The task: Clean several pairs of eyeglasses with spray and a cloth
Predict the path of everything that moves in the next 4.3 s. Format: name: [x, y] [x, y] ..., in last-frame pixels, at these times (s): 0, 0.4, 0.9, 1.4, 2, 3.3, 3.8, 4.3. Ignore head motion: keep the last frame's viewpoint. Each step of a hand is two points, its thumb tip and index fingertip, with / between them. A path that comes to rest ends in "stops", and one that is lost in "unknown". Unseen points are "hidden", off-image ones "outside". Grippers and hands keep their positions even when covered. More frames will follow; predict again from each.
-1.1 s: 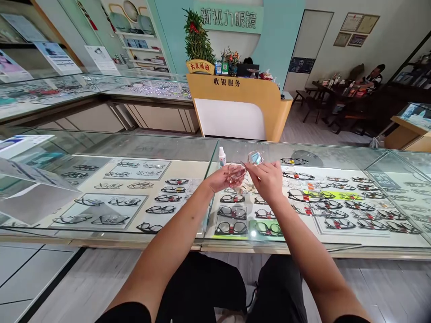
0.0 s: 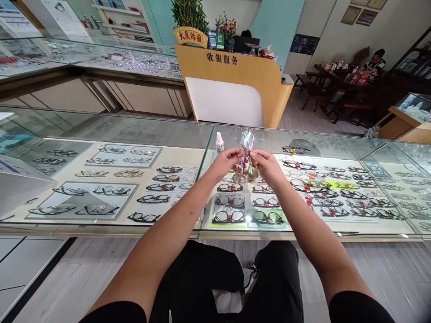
clear pinkish-framed eyeglasses with teal tag: [246, 153] [249, 152] [260, 154] [264, 148] [257, 154] [255, 150] [289, 135] [287, 136]
left hand: [249, 155]/[244, 158] [246, 152]/[242, 156] [230, 144]/[229, 142] [220, 146]/[235, 139] [224, 145]/[240, 130] [234, 142]/[229, 139] [232, 143]/[234, 143] [226, 144]/[222, 134]
right hand: [251, 153]/[248, 155] [254, 152]/[253, 155] [264, 155]/[265, 160] [270, 145]/[269, 150] [262, 151]/[259, 154] [260, 153]/[258, 155] [288, 140]/[286, 141] [291, 139]/[285, 142]

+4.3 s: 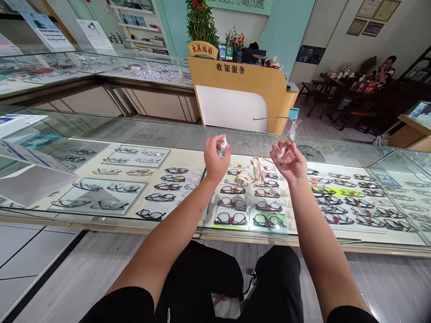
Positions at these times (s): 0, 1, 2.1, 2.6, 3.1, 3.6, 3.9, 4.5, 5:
clear pinkish-framed eyeglasses with teal tag: [288, 140] [263, 152] [254, 156] [260, 151] [266, 148] [268, 147] [269, 147] [269, 148] [260, 154]
small white spray bottle: [222, 146] [231, 150] [236, 163] [239, 163] [220, 147] stops
beige cleaning cloth: [251, 174] [251, 174] [251, 174] [251, 174] [251, 174] [251, 174] [251, 174] [251, 172] [235, 162]
left hand: [231, 146]/[227, 137] [232, 143]/[237, 149] [242, 151]/[238, 167] [243, 152]/[239, 165] [224, 151]/[221, 147] [225, 152]/[219, 146] [232, 151]/[225, 142] [247, 170]/[242, 174] [238, 154]/[238, 156]
right hand: [292, 143]/[287, 146] [262, 152]/[266, 155] [255, 156]/[257, 159] [261, 151]/[264, 155] [268, 148]/[270, 152] [270, 147]/[272, 151] [271, 146]/[273, 151] [271, 146]/[273, 151] [261, 155]/[264, 158]

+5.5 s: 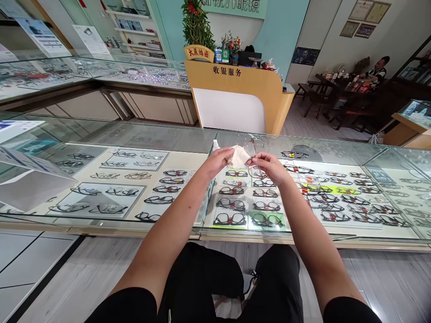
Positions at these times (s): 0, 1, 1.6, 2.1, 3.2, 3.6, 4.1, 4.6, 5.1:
clear pinkish-framed eyeglasses with teal tag: [252, 158] [247, 156] [244, 158] [242, 158] [242, 158] [240, 159] [242, 156] stops
beige cleaning cloth: [239, 157] [236, 152] [243, 156] [241, 155] [239, 154] [238, 155] [239, 154] [241, 149] [239, 148]
left hand: [236, 150]/[236, 152] [242, 153]/[239, 152] [246, 154]/[229, 161] [243, 155]/[243, 155] [240, 148]/[241, 154] [242, 149]/[240, 154] [245, 150]/[242, 152] [245, 155]/[241, 148] [235, 138]/[238, 146]
right hand: [252, 159]/[255, 162] [249, 162]/[252, 165] [245, 167]/[243, 166] [243, 167]/[244, 168] [243, 163]/[241, 167] [241, 164]/[240, 169] [243, 162]/[241, 166] [242, 158]/[242, 161] [242, 155]/[239, 161]

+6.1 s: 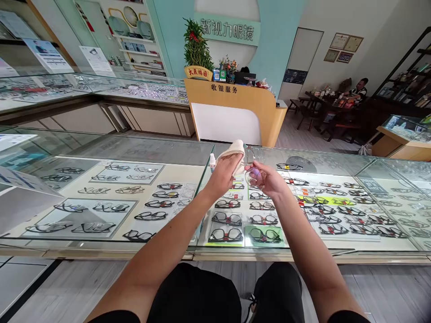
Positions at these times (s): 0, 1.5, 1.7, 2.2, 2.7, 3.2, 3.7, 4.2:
clear pinkish-framed eyeglasses with teal tag: [251, 170] [244, 162] [245, 163] [245, 164] [246, 161] stops
beige cleaning cloth: [234, 156] [247, 182] [246, 183] [246, 183] [247, 181] stops
left hand: [234, 174]/[243, 155] [252, 184]/[245, 179] [251, 176]/[244, 178] [252, 179]/[246, 175] [250, 180]/[247, 175] [249, 172]/[246, 174] stops

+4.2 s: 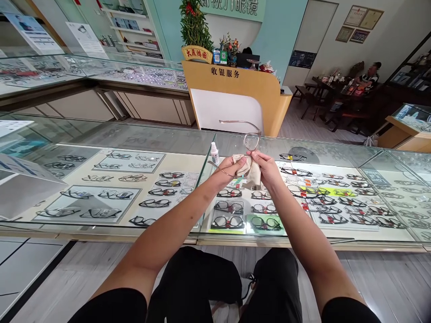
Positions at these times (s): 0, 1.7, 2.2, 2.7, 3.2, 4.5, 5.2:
clear pinkish-framed eyeglasses with teal tag: [250, 151] [246, 154] [241, 164] [245, 159] [248, 152] stops
beige cleaning cloth: [249, 170] [228, 164] [229, 172] [232, 169] [239, 166] [244, 168] [244, 168]
left hand: [250, 159]/[248, 165] [231, 147]/[230, 153] [237, 154]/[234, 163] [238, 161]/[241, 159] [247, 163]/[244, 154] [254, 176]/[251, 168] [250, 159]/[246, 166]
right hand: [251, 154]/[248, 155] [257, 154]/[251, 154] [254, 163]/[246, 164] [254, 161]/[245, 158] [251, 152]/[247, 157] [251, 154]/[248, 156] [249, 156]/[245, 163]

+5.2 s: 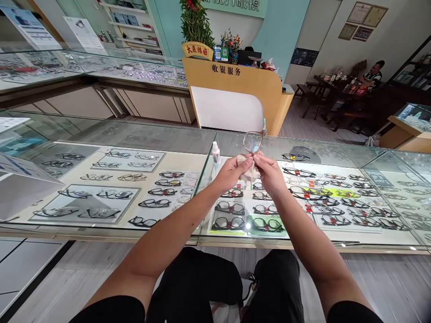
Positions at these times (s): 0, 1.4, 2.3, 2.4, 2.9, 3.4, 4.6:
left hand: [254, 159]/[249, 167] [254, 163]/[252, 163] [252, 165]/[253, 165] [255, 172]/[256, 165] [244, 151]/[244, 159] [250, 157]/[248, 167] [239, 147]/[240, 155]
right hand: [254, 157]/[249, 163] [252, 155]/[248, 158] [258, 151]/[252, 154] [257, 152]/[252, 154] [260, 154]/[253, 146] [256, 156]/[249, 156] [265, 150]/[259, 149]

